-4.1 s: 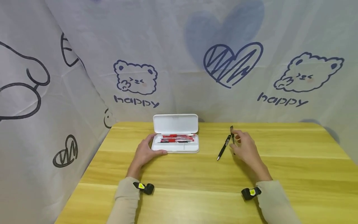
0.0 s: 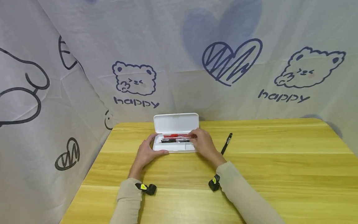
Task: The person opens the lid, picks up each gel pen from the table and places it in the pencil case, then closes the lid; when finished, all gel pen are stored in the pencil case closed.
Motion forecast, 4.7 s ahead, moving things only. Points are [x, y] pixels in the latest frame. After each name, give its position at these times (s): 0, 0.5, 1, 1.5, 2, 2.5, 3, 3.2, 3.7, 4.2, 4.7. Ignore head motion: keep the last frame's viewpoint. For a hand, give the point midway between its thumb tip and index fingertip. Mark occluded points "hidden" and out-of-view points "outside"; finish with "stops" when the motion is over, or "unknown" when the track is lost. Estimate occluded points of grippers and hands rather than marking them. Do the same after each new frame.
solid black gel pen: [226, 145] [226, 145] [226, 146] [219, 146] [215, 142] [202, 136] [186, 135] [180, 137] [176, 141] stops
right hand: [188, 137] [199, 136] [218, 140] [222, 148] [221, 145] [209, 139] [194, 137] [189, 136] [184, 137] [190, 131] [196, 132]

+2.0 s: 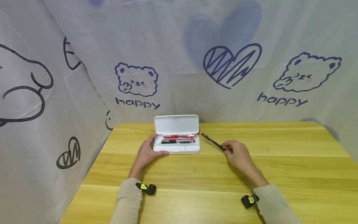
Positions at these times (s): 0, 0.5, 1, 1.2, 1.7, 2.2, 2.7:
solid black gel pen: [215, 143] [202, 137] [186, 136] [180, 138] [177, 142] stops
right hand: [221, 146] [209, 141] [194, 138] [189, 137] [184, 138] [190, 132] [196, 133]

